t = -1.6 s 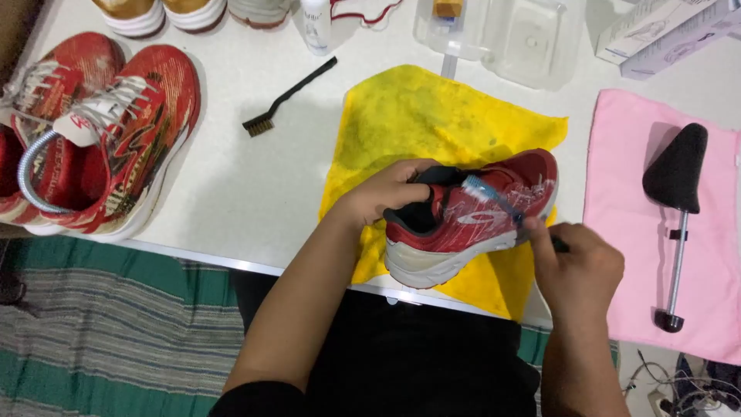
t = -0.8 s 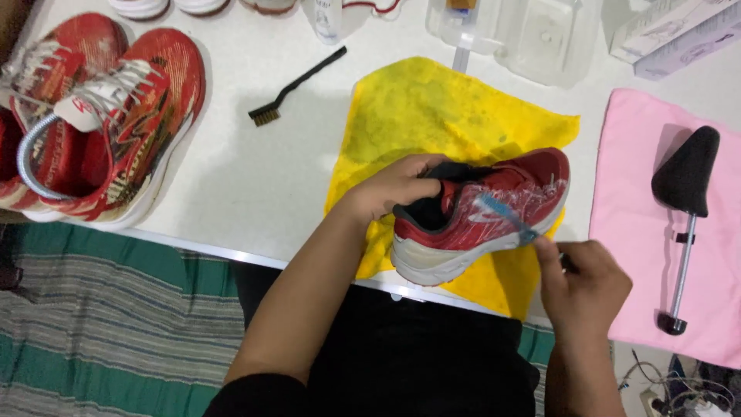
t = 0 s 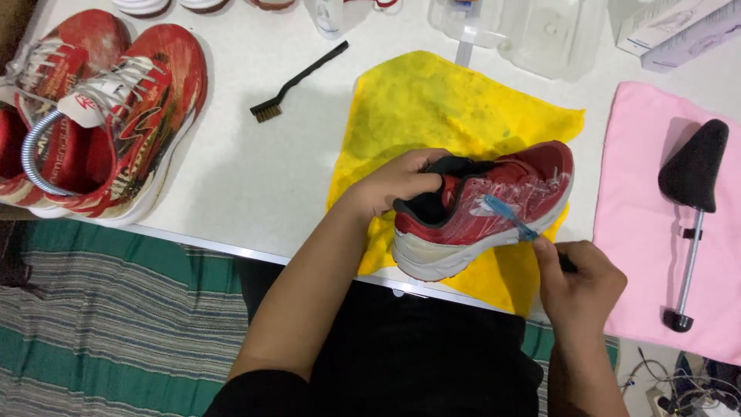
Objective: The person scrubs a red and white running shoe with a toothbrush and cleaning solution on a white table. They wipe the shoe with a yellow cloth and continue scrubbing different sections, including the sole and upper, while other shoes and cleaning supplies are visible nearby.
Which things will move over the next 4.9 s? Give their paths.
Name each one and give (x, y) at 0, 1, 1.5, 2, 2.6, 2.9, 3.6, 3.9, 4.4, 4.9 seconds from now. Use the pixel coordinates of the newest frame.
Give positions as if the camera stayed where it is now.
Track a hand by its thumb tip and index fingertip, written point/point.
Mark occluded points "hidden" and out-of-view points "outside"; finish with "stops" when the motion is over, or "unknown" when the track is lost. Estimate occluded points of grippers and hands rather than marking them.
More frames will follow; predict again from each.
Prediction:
blue toothbrush: (527, 232) (556, 237) (576, 226) (534, 248) (554, 237) (581, 226) (564, 231) (581, 215) (576, 215) (560, 211)
right hand: (540, 238)/(548, 253) (576, 253)/(571, 265) (593, 235)/(607, 276) (551, 257)/(553, 277) (565, 238)/(584, 239) (591, 225)/(613, 232) (574, 228)/(599, 231) (606, 210)/(610, 217) (587, 215)/(595, 217) (569, 215)/(584, 222)

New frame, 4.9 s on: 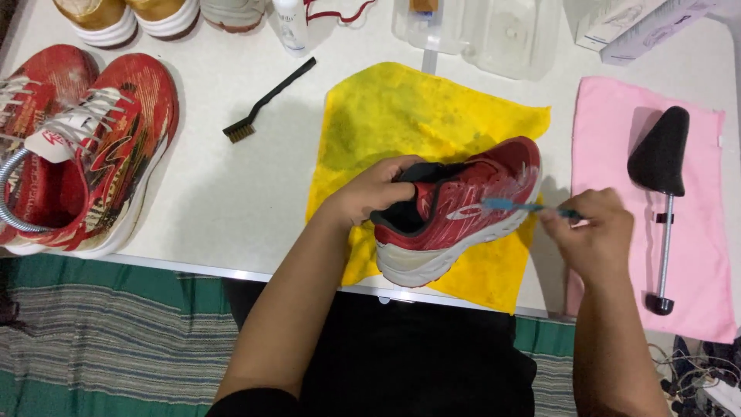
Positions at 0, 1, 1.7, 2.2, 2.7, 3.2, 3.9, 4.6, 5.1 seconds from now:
red running shoe with white sole, no laces: (456, 212) (455, 212) (454, 214) (455, 214) (454, 212) (452, 213) (455, 219) (461, 225) (460, 229)
blue toothbrush: (534, 207) (502, 29) (460, 12) (476, 13) (511, 7) (550, 194) (542, 222) (566, 208) (576, 202)
left hand: (417, 191)/(439, 179) (416, 191)/(439, 178) (418, 191)/(442, 172) (417, 190)/(443, 169) (417, 191)/(443, 175) (420, 191)/(441, 175) (413, 202)/(441, 187) (428, 213)/(450, 186) (427, 212)/(451, 186)
right hand: (542, 210)/(557, 217) (543, 55)/(520, 31) (504, 43)/(485, 16) (535, 23)/(496, 8) (569, 25)/(531, 4) (571, 189)/(567, 188) (563, 224)/(564, 231) (589, 208)/(589, 221) (606, 206)/(605, 209)

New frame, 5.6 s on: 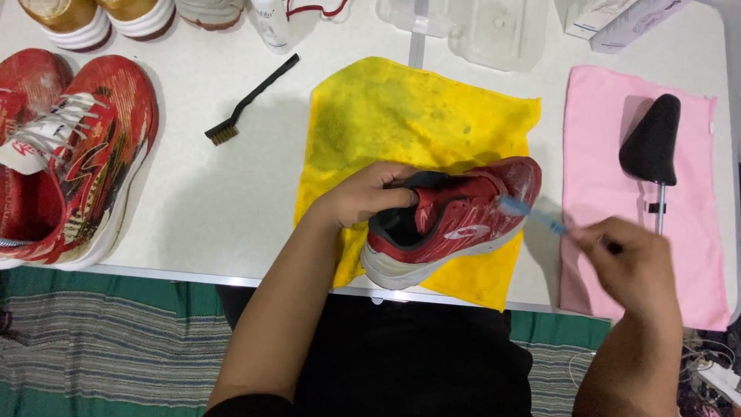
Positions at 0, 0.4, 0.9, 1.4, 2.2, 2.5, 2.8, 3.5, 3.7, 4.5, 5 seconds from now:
red running shoe with white sole, no laces: (452, 221) (450, 220) (452, 218) (451, 218) (450, 218) (451, 215) (455, 215) (453, 216) (452, 216) (454, 216) (452, 203)
blue toothbrush: (555, 226) (552, 232) (507, 257) (518, 241) (579, 198) (603, 203) (512, 257) (537, 233) (558, 221) (514, 239) (480, 252)
left hand: (415, 199)/(439, 187) (407, 194)/(410, 198) (408, 194)/(422, 193) (408, 194)/(422, 192) (406, 196)/(420, 196) (406, 195)/(419, 192) (408, 194)/(419, 191) (409, 197)/(426, 192) (410, 195)/(425, 192) (408, 186)/(423, 186) (405, 177)/(423, 178)
right hand: (570, 233)/(576, 242) (568, 247)/(564, 250) (521, 272)/(519, 272) (537, 260)/(535, 263) (603, 207)/(603, 207) (617, 214)/(610, 218) (526, 263)/(520, 272) (547, 244)/(541, 258) (569, 232)/(560, 245) (525, 255)/(519, 250) (492, 269)/(488, 266)

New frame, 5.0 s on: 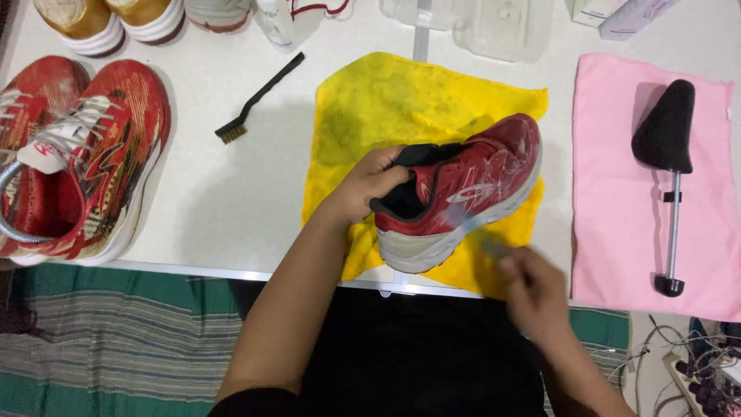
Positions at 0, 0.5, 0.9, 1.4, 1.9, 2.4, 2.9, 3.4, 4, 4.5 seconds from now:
blue toothbrush: (489, 244) (476, 255) (506, 214) (515, 203) (511, 198) (541, 198) (527, 225) (509, 232) (542, 213) (571, 192)
right hand: (501, 261)/(497, 258) (492, 269)/(484, 261) (523, 233)/(519, 220) (532, 221)/(530, 209) (529, 214)/(525, 202) (559, 218)/(557, 205) (541, 244)/(541, 230) (529, 249)/(521, 244) (555, 232)/(551, 224) (582, 210)/(575, 203)

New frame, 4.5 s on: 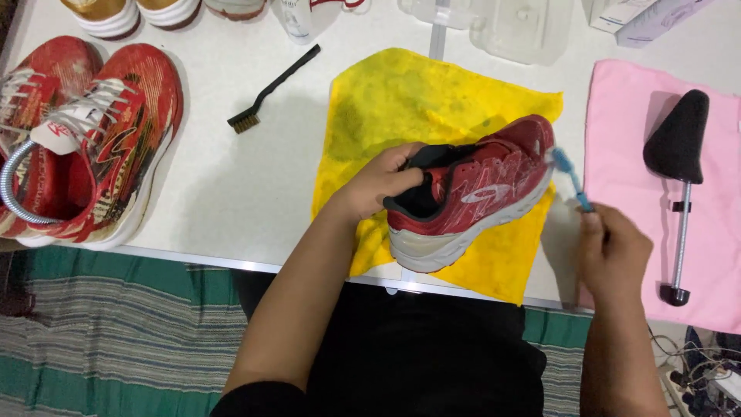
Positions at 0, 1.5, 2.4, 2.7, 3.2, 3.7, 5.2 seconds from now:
blue toothbrush: (581, 198) (586, 179) (599, 159) (594, 149) (605, 148) (605, 149) (595, 163)
right hand: (592, 216)/(584, 209) (593, 193)/(584, 188) (618, 170)/(604, 166) (613, 162)/(602, 159) (631, 151)/(620, 153) (640, 154)/(626, 160) (627, 167)/(617, 168)

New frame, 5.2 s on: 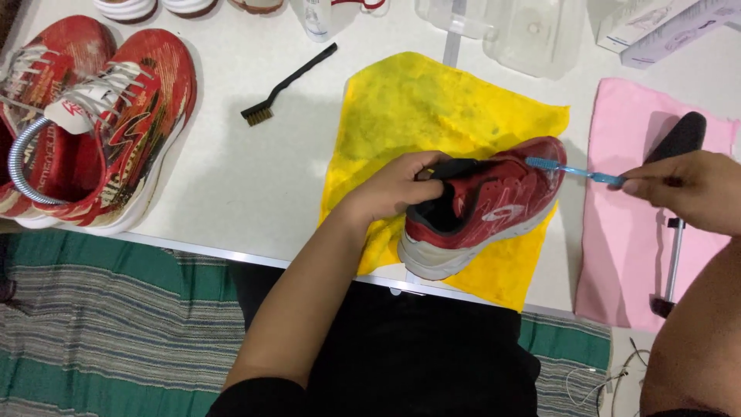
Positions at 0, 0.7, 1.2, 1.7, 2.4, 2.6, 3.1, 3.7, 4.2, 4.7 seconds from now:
red running shoe with white sole, no laces: (482, 207) (479, 206) (481, 207) (480, 207) (467, 191) (473, 191) (463, 174) stops
blue toothbrush: (597, 176) (598, 173) (588, 168) (612, 143) (568, 166) (560, 167) (563, 172) (594, 114) (542, 17) (487, 7)
left hand: (442, 187)/(461, 175) (440, 186)/(459, 174) (441, 187)/(460, 176) (440, 186)/(455, 179) (480, 157)/(492, 162) (470, 110)/(480, 112) (401, 90)/(418, 80) (393, 115)/(412, 94) stops
right hand: (628, 182)/(618, 182) (638, 182)/(624, 184) (622, 175)/(611, 177) (637, 153)/(625, 157) (573, 184)/(561, 179) (569, 187)/(559, 183) (568, 191)/(572, 183) (607, 143)/(604, 133) (557, 34)/(547, 13) (510, 14)/(499, 3)

